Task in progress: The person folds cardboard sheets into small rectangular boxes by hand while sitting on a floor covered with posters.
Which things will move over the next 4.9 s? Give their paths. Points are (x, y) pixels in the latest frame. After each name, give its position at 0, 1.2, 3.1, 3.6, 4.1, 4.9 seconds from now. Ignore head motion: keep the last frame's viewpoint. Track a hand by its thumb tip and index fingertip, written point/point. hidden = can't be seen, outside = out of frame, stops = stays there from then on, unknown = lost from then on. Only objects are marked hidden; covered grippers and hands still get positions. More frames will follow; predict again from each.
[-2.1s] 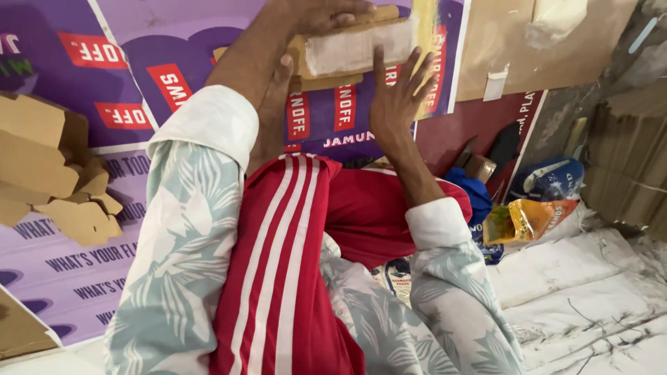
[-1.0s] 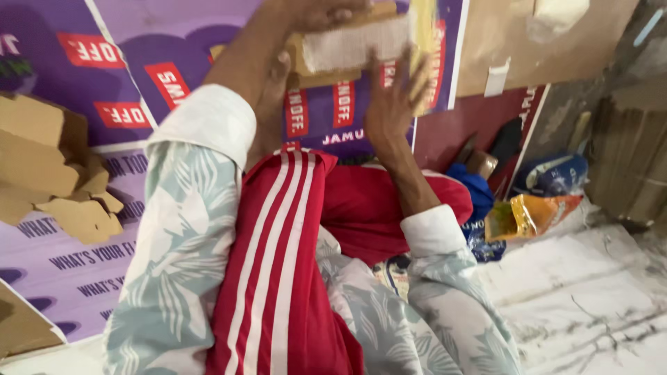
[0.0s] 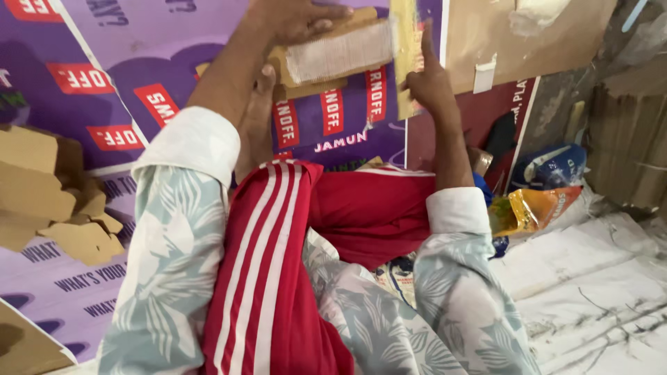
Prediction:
right hand: (413, 82)/(428, 24) (399, 91)/(387, 46) (399, 65)/(380, 27) (393, 109)/(418, 67) (362, 113)/(401, 89) (348, 109)/(355, 91)

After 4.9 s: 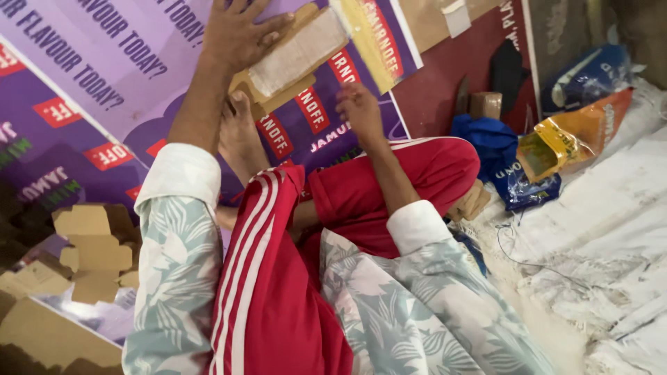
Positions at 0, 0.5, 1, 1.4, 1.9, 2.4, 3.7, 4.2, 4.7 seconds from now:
fanned stack of glued cardboard blanks: (298, 56) (298, 56) (296, 41) (291, 34) outside (246, 15) stops
left hand: (275, 34)/(286, 18) (277, 30)/(285, 14) (270, 28)/(281, 8) (271, 19)/outside outside (220, 2)/outside (130, 100)/(88, 80) (193, 135)/(187, 130) (193, 156)/(197, 162)
right hand: (345, 100)/(347, 79) (336, 63)/(348, 40) (308, 59)/(323, 35) (306, 51)/(317, 27) outside outside (226, 153)/(224, 108) (234, 131)/(223, 106) (208, 185)/(200, 176)

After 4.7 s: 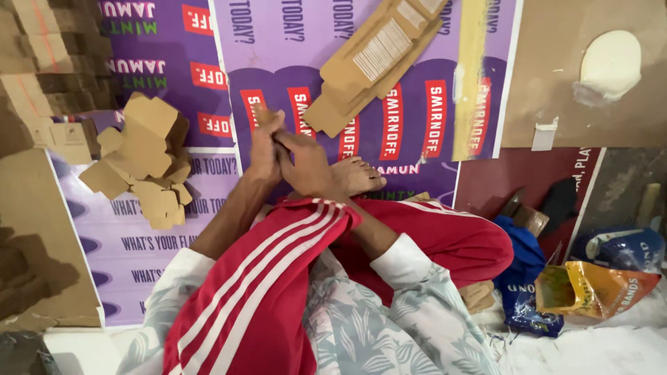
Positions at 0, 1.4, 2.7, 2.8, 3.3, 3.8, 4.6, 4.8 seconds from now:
thick bundle of folded cardboard boxes: (267, 120) (278, 148) (283, 145) (282, 141) (280, 134) (280, 141) (282, 134) (288, 137)
left hand: (278, 117)/(276, 125) (296, 134)/(287, 128) (294, 132)/(293, 130) (289, 126)/(291, 130) (292, 125)/(286, 122) (290, 126)/(282, 124) (293, 126)/(293, 124) (298, 134)/(289, 124)
right hand: (278, 146)/(277, 136) (315, 125)/(315, 101) (299, 129)/(310, 100) (296, 136)/(305, 121) (312, 122)/(327, 91) (310, 121)/(334, 85) (321, 122)/(340, 84) (311, 118)/(315, 110)

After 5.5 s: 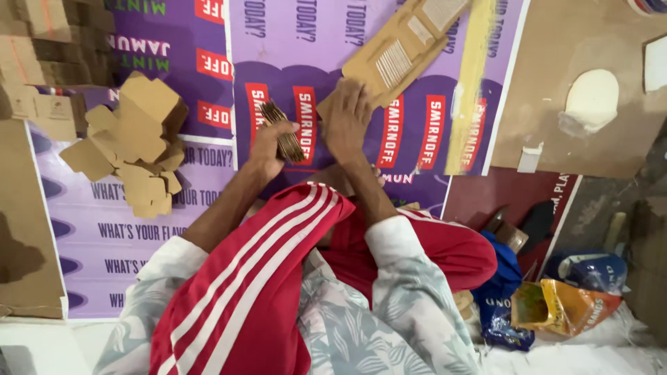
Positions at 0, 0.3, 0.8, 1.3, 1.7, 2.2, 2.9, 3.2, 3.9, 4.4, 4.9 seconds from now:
right hand: (326, 117)/(342, 86) (313, 121)/(323, 100) (311, 118)/(343, 81) (323, 112)/(339, 78) (300, 125)/(300, 116) (316, 120)/(348, 82) (325, 121)/(331, 94) (297, 126)/(301, 115) (335, 110)/(341, 92) (324, 114)/(337, 88) (306, 115)/(339, 83)

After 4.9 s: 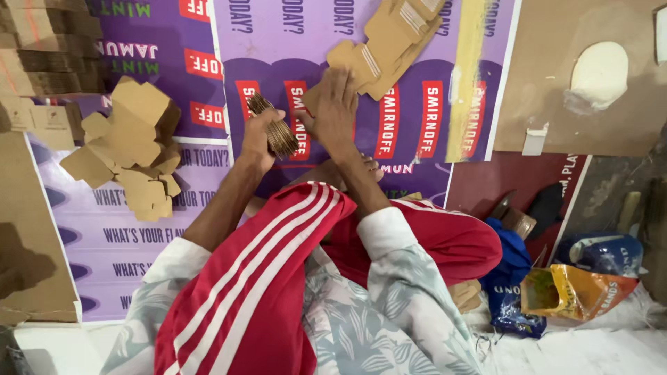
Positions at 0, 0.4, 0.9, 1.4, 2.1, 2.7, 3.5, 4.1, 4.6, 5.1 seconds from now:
thick bundle of folded cardboard boxes: (272, 127) (269, 130) (274, 134) (328, 145) (404, 161) (364, 133) (373, 158) (358, 150) (360, 159) (360, 159)
single die-cut cardboard blank: hidden (327, 80) (300, 100) (278, 125) (278, 125) (278, 125) (278, 125) (278, 125) (273, 132) (275, 105)
left hand: (279, 114)/(277, 117) (273, 112)/(275, 111) (280, 124)/(277, 115) (300, 142)/(305, 136) (373, 163)/(392, 136) (367, 105)/(374, 122) (368, 149)/(370, 141) (341, 133)/(340, 126) (272, 143)/(236, 96) (256, 97)/(238, 81)
right hand: (301, 107)/(332, 71) (282, 117)/(283, 108) (314, 105)/(316, 82) (314, 148)/(324, 129) (389, 153)/(415, 136) (376, 120)/(399, 98) (378, 142)/(379, 142) (369, 150)/(371, 146) (372, 143)/(374, 131) (293, 156)/(271, 120)

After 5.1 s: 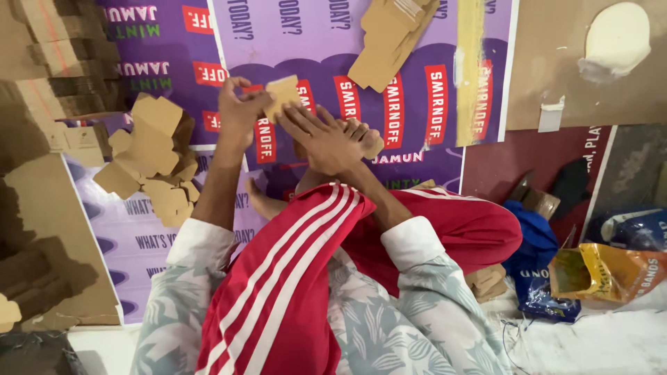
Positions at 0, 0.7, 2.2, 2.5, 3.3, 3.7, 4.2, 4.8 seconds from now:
fanned stack of glued cardboard blanks: (392, 36) (392, 36) (392, 36) (392, 36) (392, 36) (392, 36) (392, 36) (410, 21)
single die-cut cardboard blank: (283, 99) (299, 94) hidden hidden hidden hidden hidden hidden
thin bundle of folded cardboard boxes: hidden hidden (320, 102) (324, 101) (326, 101) (323, 100) (308, 95) (402, 51)
left hand: (267, 97)/(249, 84) (282, 79)/(305, 76) (335, 88)/(325, 92) (340, 91)/(327, 94) (342, 88)/(335, 91) (338, 87)/(333, 87) (323, 91)/(316, 93) (397, 78)/(409, 31)
right hand: (307, 151)/(282, 118) (312, 99)/(316, 76) (371, 85)/(372, 36) (360, 91)/(361, 49) (360, 78)/(373, 53) (354, 87)/(353, 54) (350, 96)/(342, 67) (452, 17)/(458, 2)

